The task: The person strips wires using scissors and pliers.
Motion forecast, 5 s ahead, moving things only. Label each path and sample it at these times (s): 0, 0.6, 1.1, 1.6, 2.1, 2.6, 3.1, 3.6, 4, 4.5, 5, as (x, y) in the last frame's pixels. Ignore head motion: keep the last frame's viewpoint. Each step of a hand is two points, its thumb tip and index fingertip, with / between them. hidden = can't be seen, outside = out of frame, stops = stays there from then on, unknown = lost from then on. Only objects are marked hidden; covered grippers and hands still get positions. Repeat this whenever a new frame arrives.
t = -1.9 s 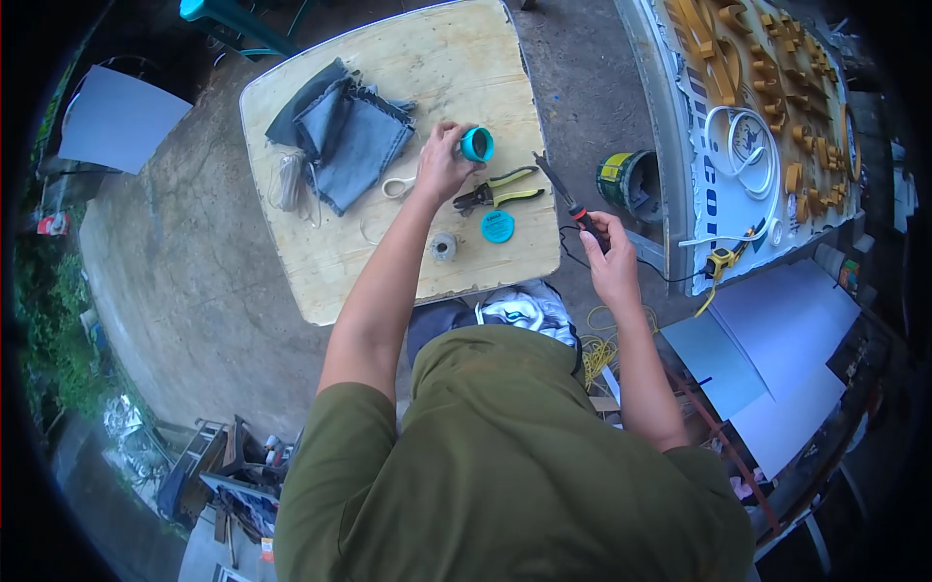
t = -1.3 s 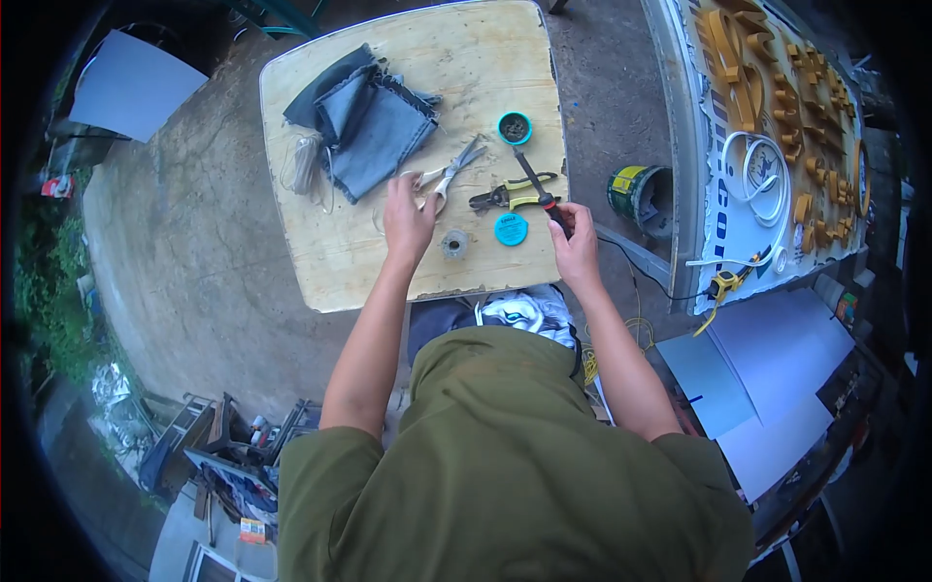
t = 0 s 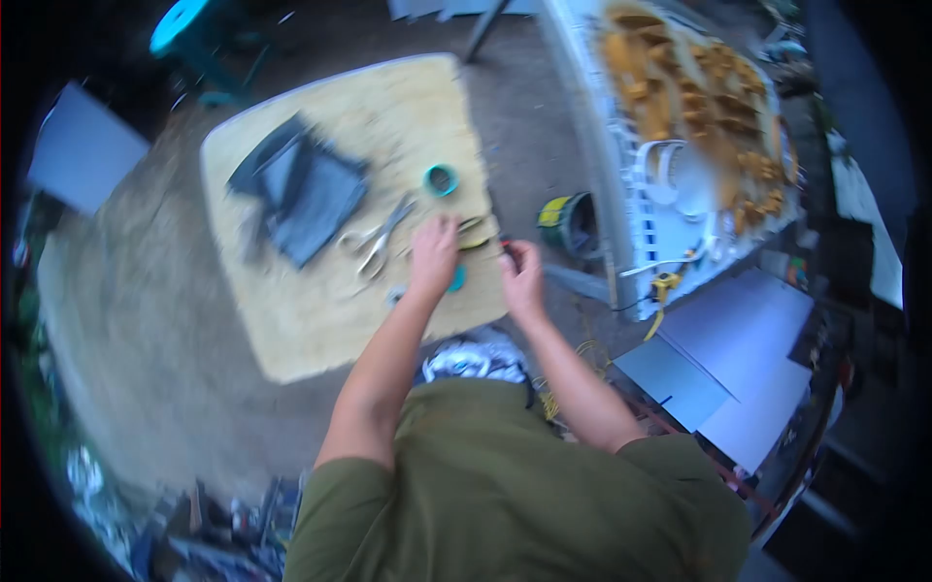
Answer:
red and black soldering iron: (502, 244) (468, 252) (441, 227) (436, 228) (463, 234) (491, 318) (449, 264) (449, 246) (452, 245) (448, 258) (448, 258)
yellow-handled wire stripper pliers: (466, 233) (366, 295) (350, 317) stops
left hand: (451, 245)/(455, 219) (362, 315)/(356, 283) (350, 335)/(336, 306) (336, 362)/(320, 345) (349, 305)/(334, 280) (362, 282)/(354, 260) (374, 278)/(371, 256) (369, 280)/(366, 259) (338, 303)/(335, 287) (306, 364)/(290, 347) (293, 431)/(290, 418)
right hand: (503, 258)/(510, 245) (484, 272)/(488, 259) (454, 243)/(457, 228) (449, 249)/(452, 230) (485, 258)/(489, 238) (504, 343)/(509, 327) (455, 288)/(462, 271) (458, 267)/(462, 250) (457, 264)/(466, 240) (456, 272)/(463, 249) (369, 374)/(360, 357)

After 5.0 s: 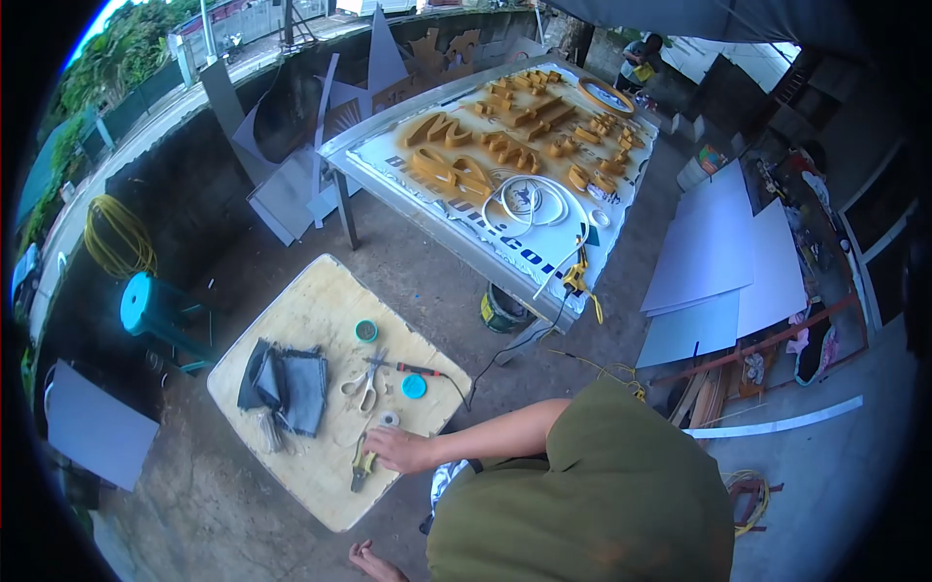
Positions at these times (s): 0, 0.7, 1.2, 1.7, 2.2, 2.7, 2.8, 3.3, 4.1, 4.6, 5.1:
left hand: (363, 548)/(358, 543) outside outside outside unknown
right hand: (381, 464)/(366, 454) outside outside outside unknown

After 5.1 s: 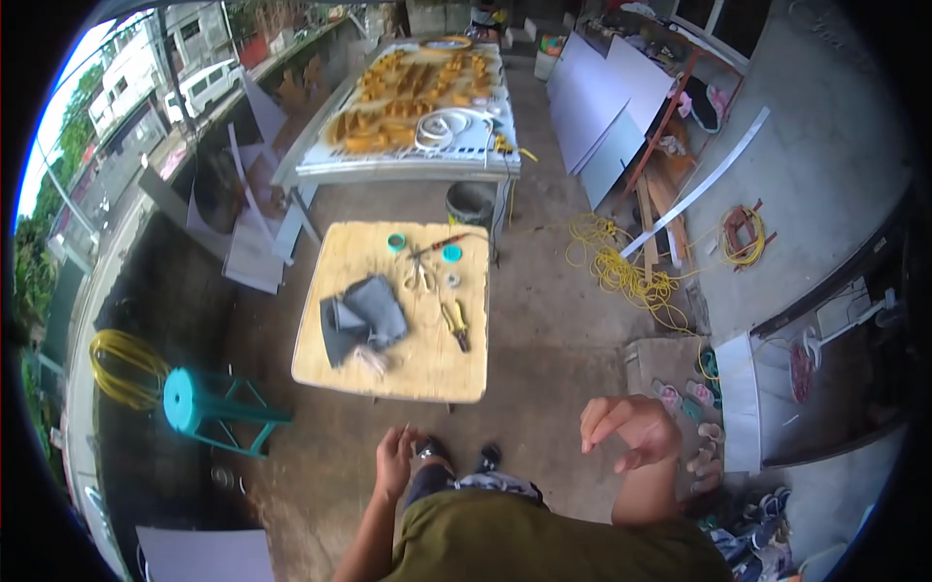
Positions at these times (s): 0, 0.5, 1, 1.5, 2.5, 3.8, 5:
yellow-handled wire stripper pliers: (457, 326) (457, 326) (457, 326) (457, 326) (457, 326) (459, 336) (369, 392)
short white wire piece: hidden hidden hidden (378, 337) (377, 377) (374, 415) hidden
left hand: (407, 432)/(415, 434) (436, 340)/(443, 344) (462, 327)/(469, 334) (384, 336)/(384, 338) (377, 376)/(378, 380) (375, 415)/(374, 415) (377, 395)/(386, 398)

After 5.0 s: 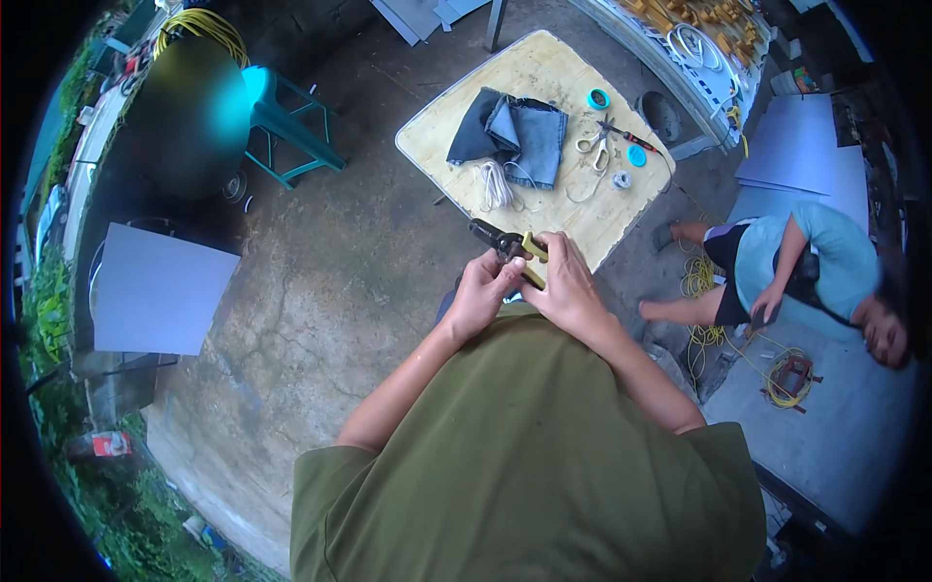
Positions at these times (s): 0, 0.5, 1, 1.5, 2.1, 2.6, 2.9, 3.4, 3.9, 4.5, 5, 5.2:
yellow-handled wire stripper pliers: (515, 247) (505, 247) (494, 242) (506, 236) (551, 221) (574, 229) (583, 225) (605, 226) (606, 236) (595, 243) stops
short white wire piece: hidden hidden hidden (465, 229) (473, 213) (524, 199) (557, 192) (585, 197) (585, 209) (576, 215) stops
left hand: (522, 258)/(522, 264) (503, 245)/(519, 237) (475, 237)/(474, 242) (488, 229)/(492, 238) (472, 227)/(465, 203) (517, 203)/(518, 202) (556, 195)/(554, 197) (580, 201)/(576, 205) (578, 212)/(575, 215) (574, 220)/(565, 222) stops
right hand: (518, 277)/(538, 240) (510, 268)/(497, 268) (489, 261)/(493, 279) (508, 252)/(508, 274) (548, 252)/(545, 246) (566, 269)/(562, 232) (583, 258)/(572, 239) (608, 254)/(598, 232) (607, 263)/(599, 243) (598, 268)/(593, 251) (593, 264)/(592, 259) (592, 263)/(592, 260)

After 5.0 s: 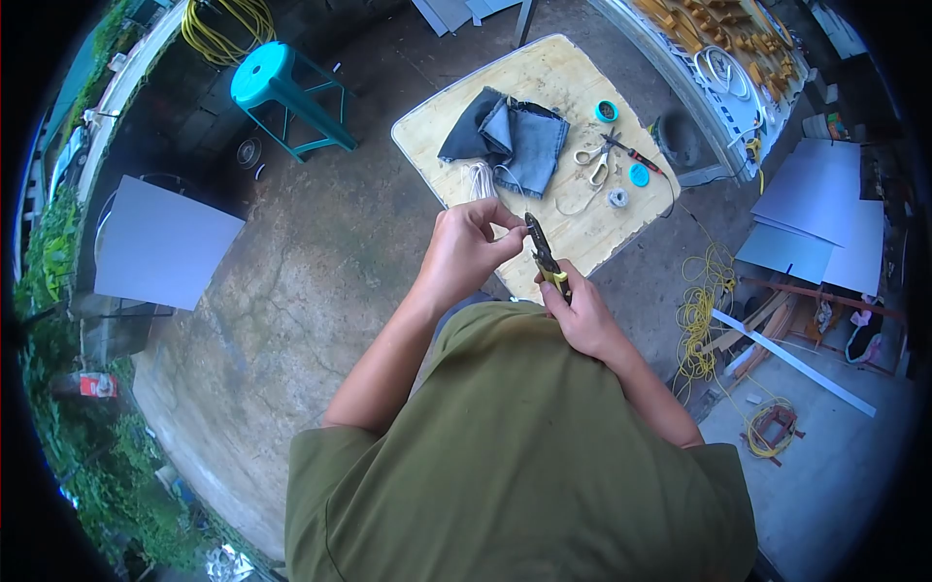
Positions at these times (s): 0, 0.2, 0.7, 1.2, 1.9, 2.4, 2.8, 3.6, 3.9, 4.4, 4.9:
yellow-handled wire stripper pliers: (545, 259) (547, 257) (586, 238) (552, 246) (561, 208) (548, 216) (528, 245) (520, 255) (521, 252) (519, 243) (523, 238)
short white wire piece: (523, 228) (524, 226) (498, 256) (481, 216) (523, 227) (499, 227) (493, 209) (489, 216) (488, 214) (486, 207) (490, 202)
left hand: (519, 231)/(512, 234) (525, 230)/(513, 234) (527, 249)/(481, 268) (484, 225)/(497, 223) (516, 248)/(520, 223) (501, 229)/(499, 233) (492, 212)/(490, 208) (491, 220)/(490, 215) (490, 216)/(491, 213) (491, 210)/(489, 203) (495, 201)/(493, 203)
right hand: (543, 284)/(546, 278) (543, 282)/(547, 279) (565, 267)/(559, 268) (544, 277)/(536, 261) (523, 238)/(536, 218) (530, 250)/(527, 230) (521, 281)/(513, 265) (514, 285)/(515, 267) (515, 278)/(518, 268) (514, 270)/(519, 264) (517, 263)/(524, 260)

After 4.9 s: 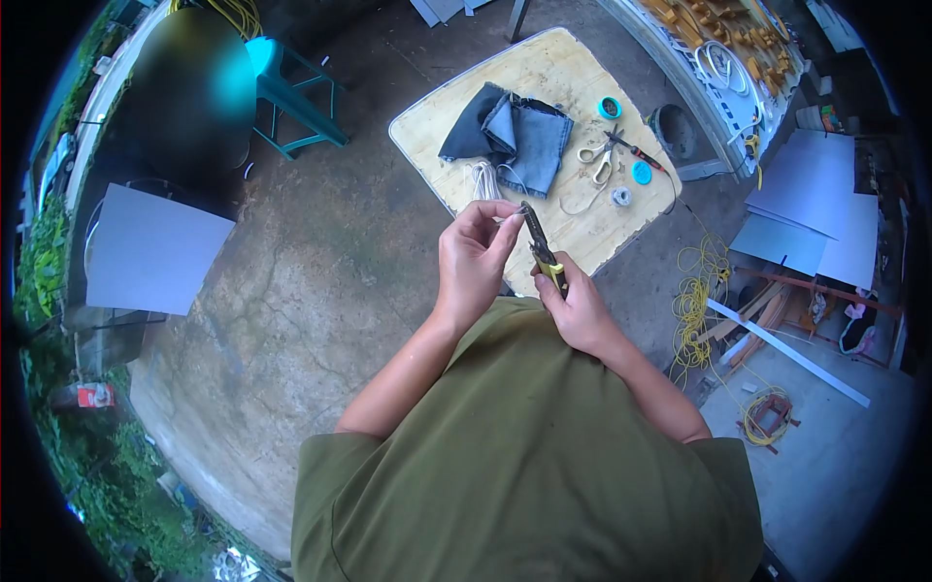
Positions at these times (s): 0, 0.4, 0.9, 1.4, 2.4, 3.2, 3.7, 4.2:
yellow-handled wire stripper pliers: (543, 253) (544, 261) (576, 240) (557, 239) (546, 241) stops
short white wire piece: (510, 217) (520, 231) (492, 235) (524, 241) (562, 258) (526, 277) (536, 263) (532, 256)
left hand: (516, 217)/(513, 218) (547, 247)/(499, 254) (529, 240)/(497, 248) (523, 239)/(523, 244) (554, 254)/(556, 261) (528, 287)/(542, 282) (532, 268)/(532, 262) (530, 263)/(530, 256)
right hand: (536, 277)/(541, 273) (540, 282)/(542, 270) (561, 264)/(559, 253) (552, 261)/(575, 231) (577, 261)/(584, 254) (556, 285)/(554, 282) (562, 271)/(568, 256) (557, 263)/(560, 254)

